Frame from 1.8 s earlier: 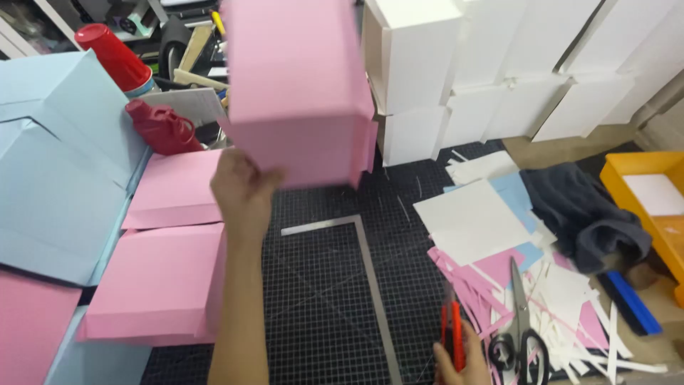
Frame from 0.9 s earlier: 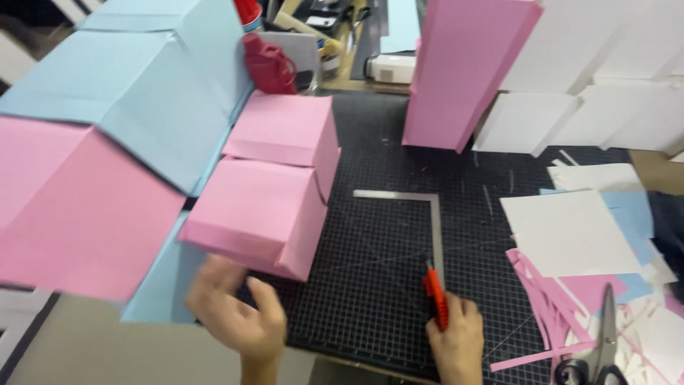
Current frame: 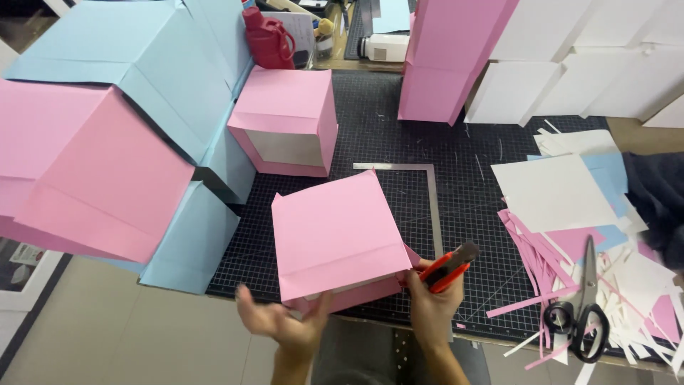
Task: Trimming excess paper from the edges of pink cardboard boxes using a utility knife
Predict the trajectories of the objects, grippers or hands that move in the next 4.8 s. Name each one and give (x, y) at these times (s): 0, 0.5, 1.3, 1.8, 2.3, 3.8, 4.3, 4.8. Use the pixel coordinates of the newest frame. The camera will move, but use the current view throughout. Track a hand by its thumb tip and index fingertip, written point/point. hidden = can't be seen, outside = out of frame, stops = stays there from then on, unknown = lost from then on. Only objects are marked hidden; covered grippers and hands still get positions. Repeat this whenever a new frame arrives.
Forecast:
pink cardboard box: (340, 241) (363, 236) (339, 238) (400, 220) (395, 214) (399, 216) (396, 234) (386, 218)
orange utility knife: (447, 268) (446, 228) (432, 258) (471, 248) (461, 233) (489, 268) (486, 262) (457, 253)
L-shaped metal ruler: (434, 214) (434, 214) (434, 214) (415, 159) (442, 158) (451, 224) (460, 233) (437, 224)
left hand: (330, 288)/(274, 306) (328, 286)/(324, 248) (367, 303)/(282, 265) (430, 283)/(344, 255) (427, 285)/(355, 268) (433, 293)/(357, 267) (412, 288)/(352, 223) (408, 264)/(357, 216)
right hand: (409, 269)/(422, 261) (424, 266)/(431, 243) (439, 296)/(445, 281) (446, 273)/(456, 260) (447, 250)/(454, 250) (463, 282)/(476, 285) (449, 277)/(466, 263) (422, 265)/(441, 246)

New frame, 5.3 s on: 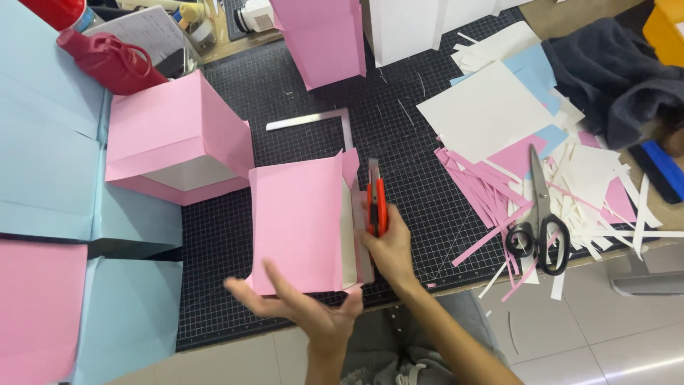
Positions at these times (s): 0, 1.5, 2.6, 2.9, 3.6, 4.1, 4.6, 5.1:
pink cardboard box: (302, 225) (310, 207) (315, 211) (315, 209) (313, 207) (315, 208) (319, 208) (320, 211)
orange utility knife: (375, 203) (382, 211) (369, 196) (374, 208) (386, 236) (387, 211) (374, 200) (394, 231)
L-shaped metal ruler: (354, 187) (365, 229) hidden hidden (379, 294) (372, 238) (383, 315) (383, 317)
left hand: (362, 292)/(265, 263) (365, 257)/(284, 271) (366, 257)/(295, 261) (374, 258)/(296, 273) (369, 263)/(291, 273) (374, 265)/(285, 282) (378, 263)/(290, 282) (380, 262)/(290, 273)
right hand: (360, 234)/(365, 210) (372, 238)/(375, 222) (361, 216)/(365, 188) (359, 216)/(360, 179) (395, 253)/(385, 230) (393, 233)/(388, 204) (377, 213)/(375, 189) (361, 227)/(367, 186)

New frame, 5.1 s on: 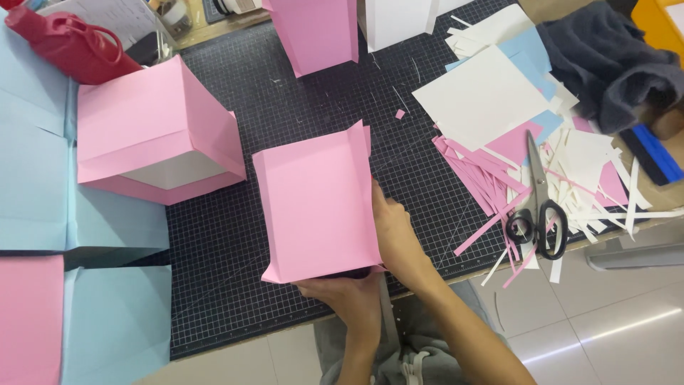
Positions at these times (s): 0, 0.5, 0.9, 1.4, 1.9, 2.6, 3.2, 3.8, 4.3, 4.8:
pink cardboard box: (317, 205) (314, 202) (315, 207) (299, 245) (298, 233) (326, 217) (323, 219) (323, 217) (323, 217) (326, 233)
orange utility knife: (396, 223) (420, 257) (408, 230) (417, 222) (373, 219) (394, 197) (405, 229) (418, 264) (415, 229) (407, 227)
L-shaped metal ruler: (387, 310) (383, 249) (404, 250) (411, 256) (368, 240) (346, 145) (345, 132) (354, 151) (436, 240) (415, 220)
pink paper strip: hidden (387, 243) (456, 174) (456, 174) (456, 174) (456, 174) (456, 174) (456, 174) hidden hidden
pink paper strip: hidden hidden hidden hidden hidden hidden hidden (388, 226) (462, 197) (462, 197)
left hand: (381, 255)/(291, 272) (374, 257)/(288, 276) (384, 271)/(288, 291) (335, 291)/(259, 267) (350, 280)/(261, 292) (379, 276)/(308, 274) (372, 278)/(333, 258) (379, 272)/(308, 275) (389, 296)/(290, 302) (366, 287)/(259, 266)
right hand: (363, 220)/(366, 178) (433, 267)/(412, 248) (383, 258)/(397, 242) (386, 254)/(398, 226) (365, 252)/(368, 237) (381, 217)/(393, 219) (365, 232)/(384, 179) (425, 286)/(414, 245) (389, 266)/(404, 247) (382, 256)/(394, 230)

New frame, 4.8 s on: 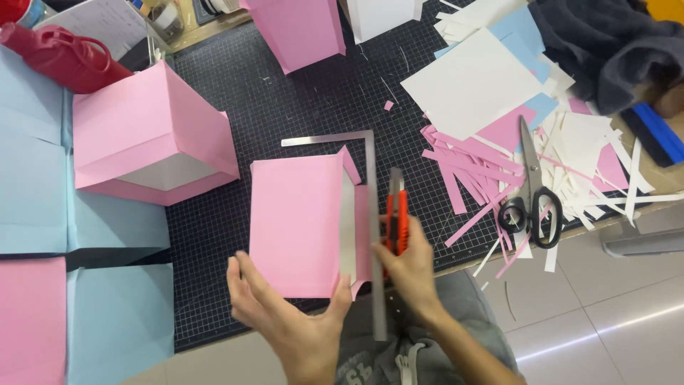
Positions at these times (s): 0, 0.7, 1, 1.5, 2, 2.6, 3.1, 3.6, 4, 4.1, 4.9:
pink cardboard box: (305, 225) (304, 219) (315, 216) (317, 216) (315, 217) (307, 213) (360, 232) (386, 266) (361, 284) (345, 268) (279, 261)
orange utility knife: (397, 216) (377, 210) (375, 204) (370, 189) (402, 296) (415, 224) (464, 222) (483, 186) (449, 204) (447, 201) (423, 201)
L-shaped metal ruler: (374, 209) (350, 205) (332, 132) (320, 127) (309, 141) (313, 169) (313, 169) (313, 169) (313, 169) (313, 169) (386, 185)
left hand: (346, 276)/(239, 258) (359, 269)/(285, 270) (372, 271)/(305, 268) (365, 271)/(337, 253) (372, 266)/(305, 275) (378, 271)/(284, 293) (358, 290)/(309, 301) (312, 311)/(307, 260) (318, 350)/(313, 304) (321, 347)/(308, 304) (303, 321)/(271, 294)
right hand: (371, 246)/(384, 220) (365, 238)/(374, 215) (372, 233)/(378, 206) (371, 211)/(379, 174) (419, 316)/(403, 281) (385, 250)/(403, 233) (455, 230)/(443, 214) (466, 276)/(448, 236) (424, 222)/(429, 208) (418, 238)/(420, 200) (404, 234)/(417, 223)

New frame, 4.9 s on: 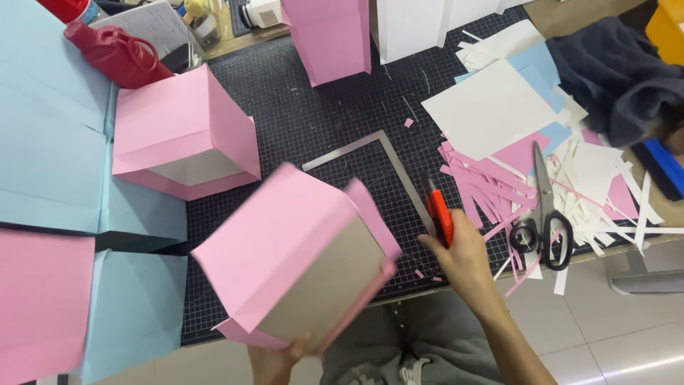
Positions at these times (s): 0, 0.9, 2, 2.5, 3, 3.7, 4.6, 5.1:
pink cardboard box: (294, 262) (317, 223) (327, 224) (327, 217) (328, 217) (328, 214) (319, 238) (334, 242)
orange utility knife: (439, 214) (401, 215) (390, 199) (395, 199) (393, 189) (409, 304) (450, 227) (406, 238)
L-shaped metal ruler: (413, 190) (382, 201) (391, 183) (390, 180) (388, 181) (381, 161) (429, 194) (395, 197)
left hand: (314, 323)/(283, 294) (376, 270)/(289, 281) (385, 273)/(301, 283) (385, 268)/(305, 271) (385, 264)/(320, 260) (382, 265)/(324, 252) (347, 313)/(260, 269) (385, 308)/(287, 302)
right hand: (418, 245)/(431, 235) (383, 251)/(395, 221) (389, 235)/(396, 218) (393, 232)/(393, 212) (396, 205)/(397, 181) (422, 331)/(414, 287) (421, 259)/(433, 235) (385, 260)/(396, 236)

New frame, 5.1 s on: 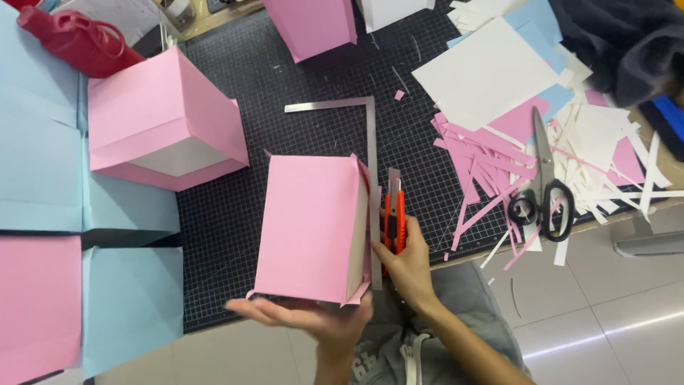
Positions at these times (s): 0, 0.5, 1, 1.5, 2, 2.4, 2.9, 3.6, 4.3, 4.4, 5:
pink cardboard box: (312, 228) (312, 225) (312, 218) (321, 205) (326, 204) (327, 203) (317, 201) (316, 230) (312, 216) (314, 213) (318, 211)
orange utility knife: (394, 216) (390, 214) (389, 209) (388, 202) (379, 174) (393, 268) (506, 257) (406, 204) (392, 218) (392, 215) (418, 203)
L-shaped metal ruler: (373, 176) (371, 173) (375, 167) (368, 148) (360, 113) (353, 110) (367, 166) (383, 155) (378, 140) (378, 140) (378, 162)
left hand: (369, 291)/(264, 293) (360, 274)/(270, 287) (368, 268)/(277, 285) (375, 252)/(312, 250) (377, 252)/(351, 239) (375, 253)/(367, 246) (375, 250)/(288, 269) (347, 277)/(267, 232) (351, 269)/(268, 271) (350, 269)/(267, 272) (375, 251)/(288, 275)
right hand: (373, 240)/(385, 215) (375, 241)/(386, 224) (376, 240)/(390, 214) (381, 227)/(391, 199) (374, 195)/(377, 173) (399, 295)/(391, 254) (495, 251)/(488, 228) (414, 239)/(418, 222) (376, 246)/(382, 219) (369, 243)/(382, 223) (414, 241)/(425, 224)

